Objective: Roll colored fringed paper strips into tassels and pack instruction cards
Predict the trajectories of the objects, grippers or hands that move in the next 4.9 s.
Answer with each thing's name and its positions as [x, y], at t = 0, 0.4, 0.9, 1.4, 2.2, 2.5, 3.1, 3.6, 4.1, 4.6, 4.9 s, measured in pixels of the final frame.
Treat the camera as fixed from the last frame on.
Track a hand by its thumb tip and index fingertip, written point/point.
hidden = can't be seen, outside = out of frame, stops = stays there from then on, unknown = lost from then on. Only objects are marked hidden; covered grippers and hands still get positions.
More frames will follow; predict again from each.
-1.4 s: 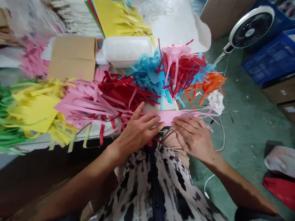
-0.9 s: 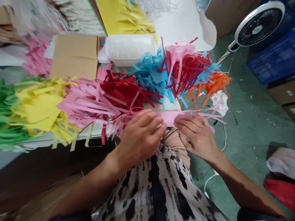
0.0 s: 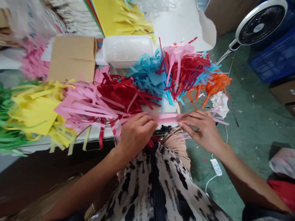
pink fringed paper tassel: [168, 119] [165, 118] [166, 118] [175, 119] [171, 118] [170, 118] [168, 121] [168, 121] [167, 122] [171, 120] [171, 118]
left hand: [157, 124]/[157, 125] [152, 117]/[148, 120] [157, 115]/[156, 112] [159, 127]/[166, 123] [163, 122]/[164, 124] [166, 121]/[164, 122] [157, 122]/[154, 123] [156, 119]/[153, 119] [155, 122]/[158, 123] [167, 120]/[165, 121] [165, 118]/[162, 118]
right hand: [180, 123]/[178, 123] [176, 116]/[182, 120] [177, 116]/[177, 115] [197, 129]/[187, 126] [177, 122]/[173, 121] [177, 119]/[175, 121] [181, 123]/[182, 123] [180, 119]/[182, 122] [184, 126]/[177, 125] [178, 121]/[176, 122] [178, 118]/[177, 122]

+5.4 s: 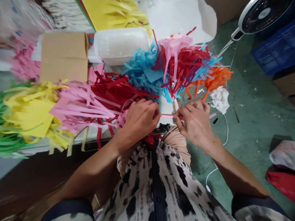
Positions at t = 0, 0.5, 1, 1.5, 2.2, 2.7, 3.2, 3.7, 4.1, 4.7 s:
pink fringed paper tassel: [167, 115] [167, 116] [168, 127] [170, 138] [154, 148] [144, 143] [116, 141] [102, 137] [99, 141] [99, 167]
left hand: [159, 113]/[156, 115] [162, 125]/[167, 123] [162, 135]/[166, 132] [171, 143]/[173, 144] [169, 133]/[163, 133] [156, 120]/[154, 119] [118, 120]/[117, 115] [98, 130]/[102, 130] [93, 130]/[101, 126] [112, 149]/[118, 147]
right hand: [176, 116]/[178, 117] [178, 121]/[169, 120] [176, 134]/[168, 133] [179, 137]/[178, 144] [164, 115]/[167, 125] [149, 103]/[151, 112] [112, 70]/[116, 77] [119, 52]/[121, 53] [86, 84]/[92, 83] [106, 143]/[112, 139]

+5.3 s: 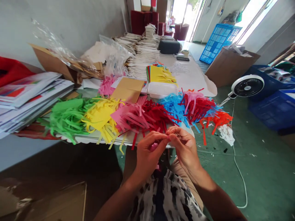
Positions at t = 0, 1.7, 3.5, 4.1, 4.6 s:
pink fringed paper tassel: [159, 147] [204, 84] [191, 97] stops
left hand: [170, 139]/[170, 141] [161, 141]/[164, 144] [83, 119]/[89, 120] [84, 121]/[76, 117] [83, 119]/[85, 119]
right hand: [170, 135]/[169, 135] [208, 87]/[206, 81] unknown

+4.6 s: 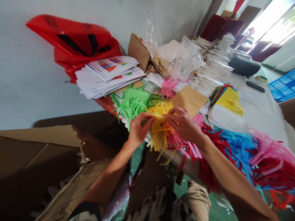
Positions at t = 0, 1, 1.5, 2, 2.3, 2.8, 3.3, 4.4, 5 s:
yellow fringed paper sheet: [159, 115] [161, 114] [194, 137] [261, 186] outside outside [262, 212] [235, 190] [250, 199]
left hand: [155, 118]/[155, 118] [156, 117]/[155, 113] [152, 120]/[153, 119] [281, 208]/[294, 188] outside unknown
right hand: [165, 119]/[161, 119] [167, 113]/[165, 113] unknown

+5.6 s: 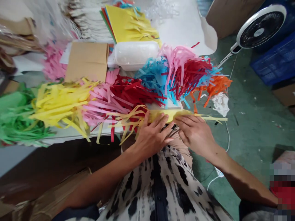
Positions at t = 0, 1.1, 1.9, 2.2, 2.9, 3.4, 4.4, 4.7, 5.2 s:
left hand: [172, 137]/[174, 124] [163, 122]/[165, 122] [160, 120]/[159, 122] [155, 115]/[152, 118] [164, 124]/[170, 121] [150, 120]/[158, 122] [167, 116]/[163, 118] [161, 115]/[158, 117] [160, 114]/[157, 115]
right hand: [182, 129]/[175, 122] [178, 124]/[175, 119] [181, 118]/[182, 119] [180, 114]/[184, 116] [186, 120]/[179, 119] [179, 121]/[173, 116] [179, 115]/[179, 116] [180, 113]/[182, 114] [179, 112]/[181, 113]

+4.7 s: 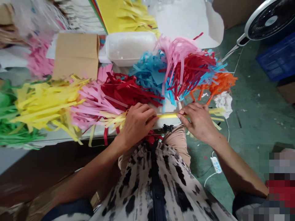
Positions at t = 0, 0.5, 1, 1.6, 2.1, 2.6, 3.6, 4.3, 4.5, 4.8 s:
yellow fringed paper sheet: [167, 116] [167, 116] [169, 116] [172, 115] [169, 116] [168, 115] [163, 116] [162, 127] [150, 137] [130, 146]
left hand: [157, 117]/[154, 119] [156, 115]/[153, 117] [162, 117]/[163, 114] [165, 120]/[164, 121] [164, 117]/[162, 118] [161, 113]/[157, 115] [158, 116]/[156, 116] [165, 135]/[164, 134] [156, 141]/[157, 139] [135, 127]/[138, 126]
right hand: [178, 115]/[180, 116] [177, 114]/[180, 115] [177, 116]/[173, 115] [180, 118]/[178, 117] [173, 116]/[174, 115] [174, 114]/[176, 114] [169, 116]/[167, 116] [173, 125]/[164, 126] [162, 126]/[157, 127] [132, 117]/[131, 118]

